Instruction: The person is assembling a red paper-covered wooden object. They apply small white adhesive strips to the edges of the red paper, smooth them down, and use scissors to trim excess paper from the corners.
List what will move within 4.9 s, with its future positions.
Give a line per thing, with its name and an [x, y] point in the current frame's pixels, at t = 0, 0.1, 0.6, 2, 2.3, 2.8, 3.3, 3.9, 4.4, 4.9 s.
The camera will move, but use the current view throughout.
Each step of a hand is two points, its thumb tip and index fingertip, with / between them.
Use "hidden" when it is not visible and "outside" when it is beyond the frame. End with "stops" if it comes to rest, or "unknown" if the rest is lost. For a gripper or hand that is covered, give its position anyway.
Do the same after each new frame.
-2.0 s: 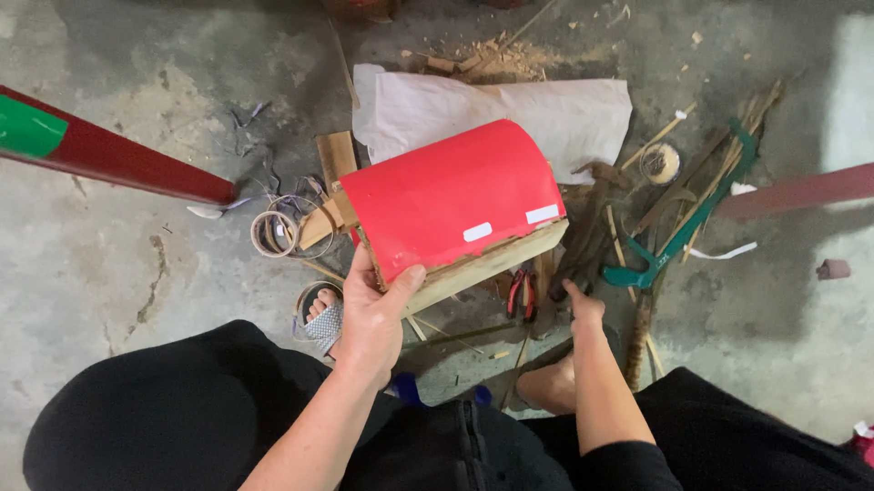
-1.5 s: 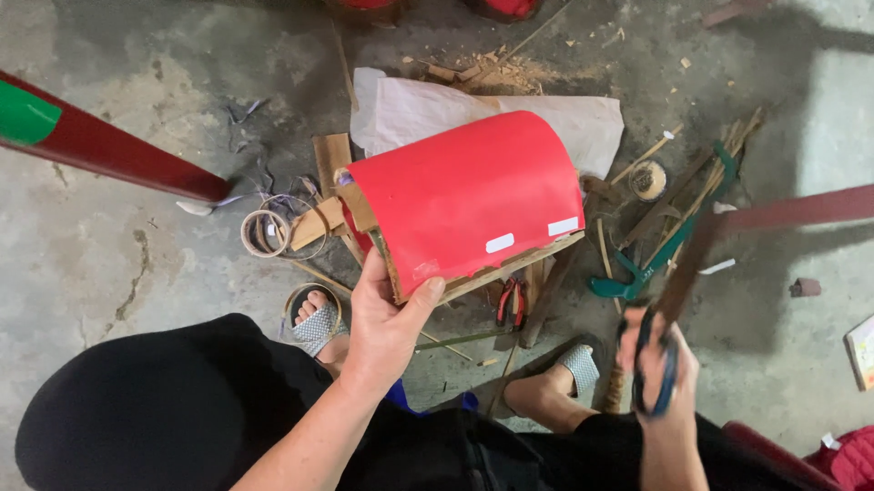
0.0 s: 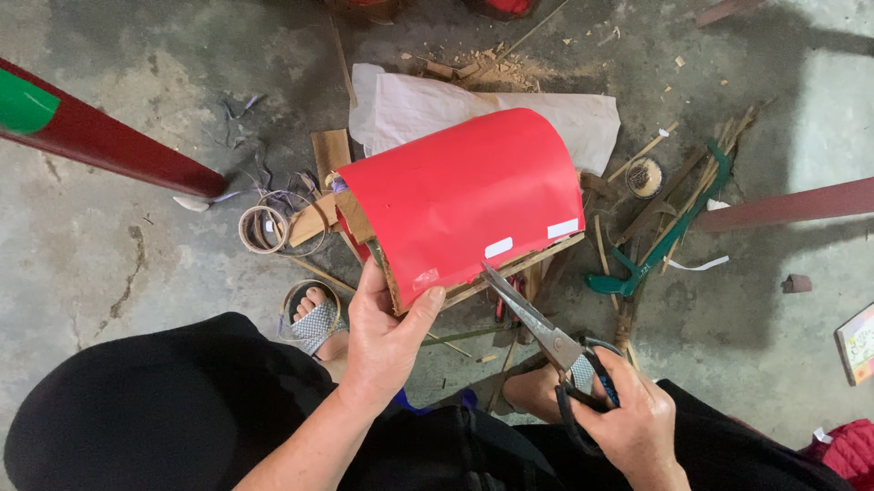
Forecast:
red paper-covered wooden model: [464, 206] [463, 204] [466, 206] [457, 210] [447, 205] [450, 206] [439, 201] [441, 209] [472, 220] [477, 223]
black-handled scissors: [557, 345] [555, 342] [569, 337] [562, 329] [547, 335] [555, 322] [539, 334] [590, 293] [538, 284] [554, 298]
short white tape backing strip: [498, 247] [497, 245] [499, 248] [491, 242] [486, 237] [486, 237] [479, 234] [481, 229] [506, 245] [514, 254]
left hand: [439, 290]/[419, 249] [438, 290]/[418, 246] [438, 290]/[420, 251] [437, 283]/[417, 244] [437, 282]/[415, 247] [435, 279]/[414, 243] [432, 280]/[410, 249] [424, 275]/[401, 240] [442, 287]/[416, 248] [453, 295]/[432, 255]
right hand: [566, 386]/[592, 354] [560, 385]/[589, 351] [567, 383]/[583, 352] [571, 374]/[594, 344] [549, 377]/[583, 348] [546, 371]/[561, 348] [532, 374]/[571, 345] [574, 326]/[562, 314] [519, 300]/[538, 302] [580, 263]/[578, 260]

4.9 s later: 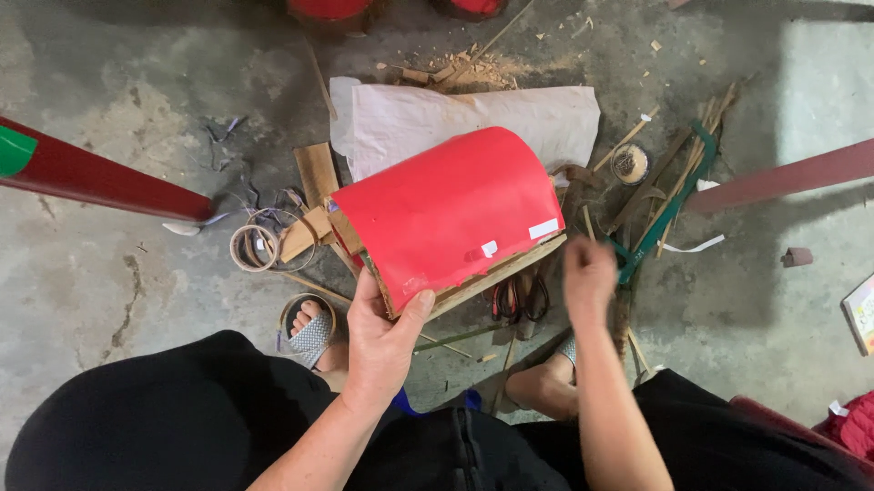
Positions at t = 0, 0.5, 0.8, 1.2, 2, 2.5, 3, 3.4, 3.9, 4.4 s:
red paper-covered wooden model: [451, 221] [462, 219] [462, 227] [469, 218] [495, 244] stops
short white tape backing strip: [489, 248] [519, 248] hidden hidden hidden hidden hidden hidden hidden hidden
left hand: [432, 294]/[409, 256] [442, 297]/[422, 259] [422, 289]/[403, 251] [433, 295]/[410, 253] [442, 305]/[427, 264] [440, 305]/[425, 260] [440, 305]/[424, 262] [437, 306]/[420, 263] [435, 306]/[417, 263] [431, 304]/[412, 261]
right hand: [568, 252]/[566, 250] [532, 242]/[537, 242] [649, 231]/[648, 243] [582, 263]/[579, 251] [602, 286]/[588, 282] [582, 294]/[583, 285] [581, 292]/[584, 288] [582, 290]/[585, 286] [596, 288]/[593, 274] [611, 280]/[601, 254]

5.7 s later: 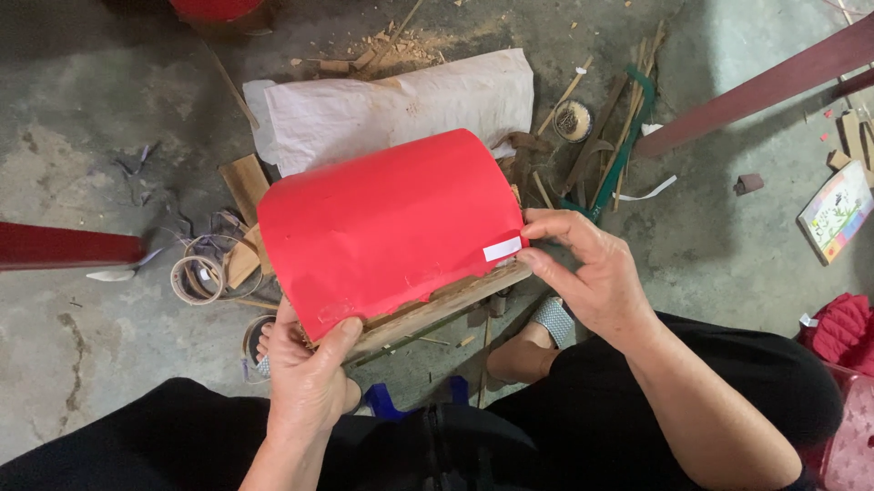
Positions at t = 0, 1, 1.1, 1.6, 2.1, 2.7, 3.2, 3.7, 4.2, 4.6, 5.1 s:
left hand: [352, 321]/[319, 287] [380, 335]/[351, 292] [379, 335]/[349, 291] [381, 337]/[351, 294] [382, 337]/[355, 297] [381, 333]/[351, 293] [378, 330]/[350, 287] stops
right hand: [525, 255]/[524, 235] [501, 242]/[507, 248] [501, 244]/[507, 249] [505, 248]/[515, 242] [504, 253]/[515, 235] [505, 258]/[515, 229] [508, 256]/[514, 233] [516, 246]/[509, 241] [516, 246]/[520, 246] [504, 258]/[516, 245] [521, 238]/[522, 241]

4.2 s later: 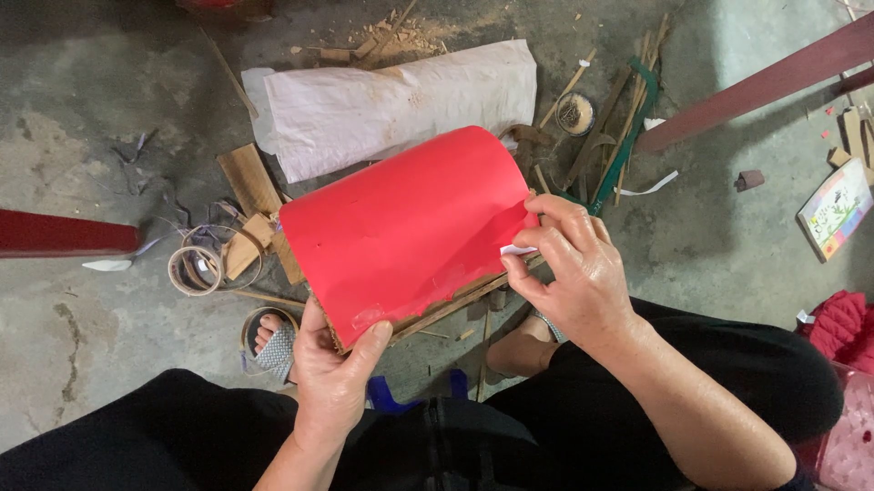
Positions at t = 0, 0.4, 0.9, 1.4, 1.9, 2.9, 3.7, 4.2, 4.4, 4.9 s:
left hand: [384, 324]/[356, 279] [383, 323]/[356, 279] [384, 322]/[357, 282] [382, 321]/[356, 279] [380, 321]/[350, 281] [388, 326]/[358, 282] [403, 344]/[370, 307] [413, 345]/[385, 309] [402, 338]/[376, 302] [396, 336]/[364, 293]
right hand: [521, 242]/[525, 242] [509, 254]/[521, 241] [526, 233]/[527, 237] [527, 235]/[525, 233] [514, 241]/[506, 242] [517, 234]/[514, 230] [518, 235]/[511, 251] [533, 244]/[526, 264] [537, 233]/[532, 251] [519, 252]/[516, 231]

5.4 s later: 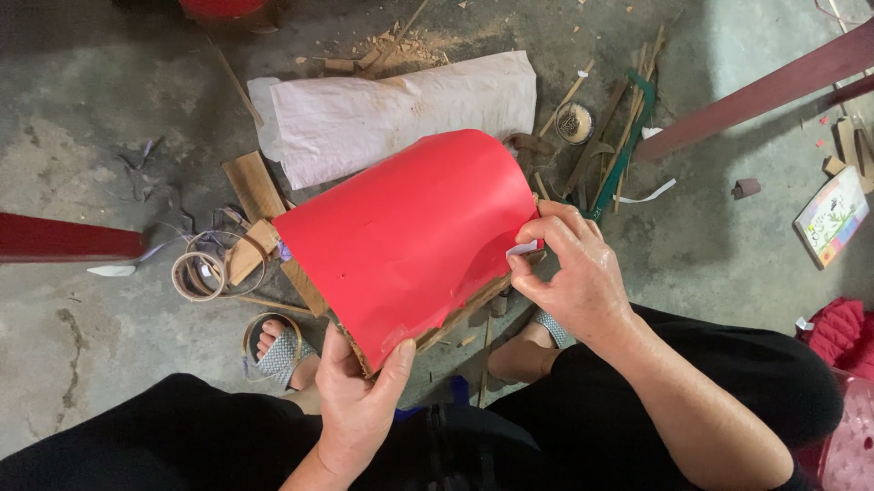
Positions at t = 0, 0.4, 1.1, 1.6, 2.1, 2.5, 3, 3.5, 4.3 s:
left hand: [406, 345]/[379, 307] [399, 335]/[369, 291] [384, 325]/[355, 286] [392, 329]/[362, 289] [409, 342]/[379, 303] [407, 339]/[380, 302] [408, 341]/[381, 299] [407, 340]/[381, 303] [402, 333]/[374, 294]

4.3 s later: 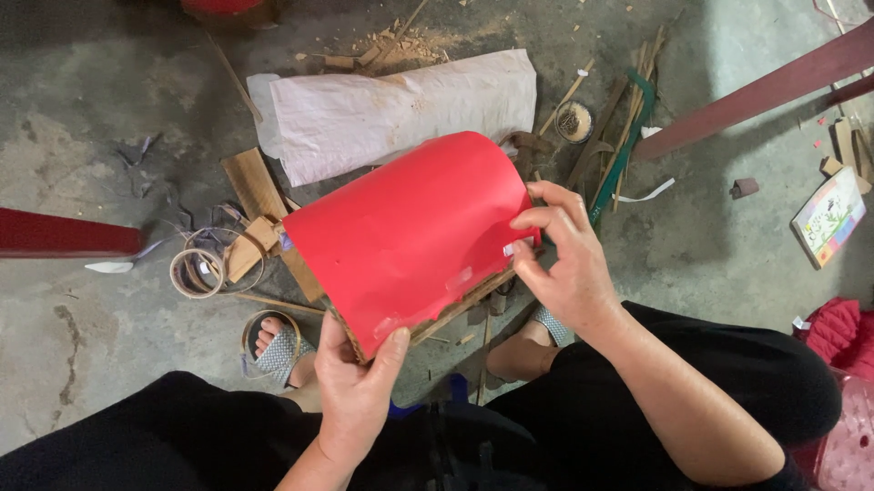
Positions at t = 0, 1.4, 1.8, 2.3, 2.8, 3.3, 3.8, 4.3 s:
red paper-covered wooden model: [412, 241] [430, 248] [439, 250] [441, 251] [430, 243] [401, 230] [403, 233] [409, 235]
left hand: [401, 331]/[373, 291] [390, 319]/[368, 280] [398, 320]/[377, 280] [400, 315]/[383, 279] [390, 314]/[366, 273] [372, 321]/[345, 292] stops
right hand: [522, 244]/[515, 231] [542, 220]/[539, 187] [544, 212]/[534, 188] [540, 206]/[529, 186] [560, 208]/[539, 183] [534, 246]/[540, 229] [533, 241]/[533, 233] [529, 250]/[536, 230]

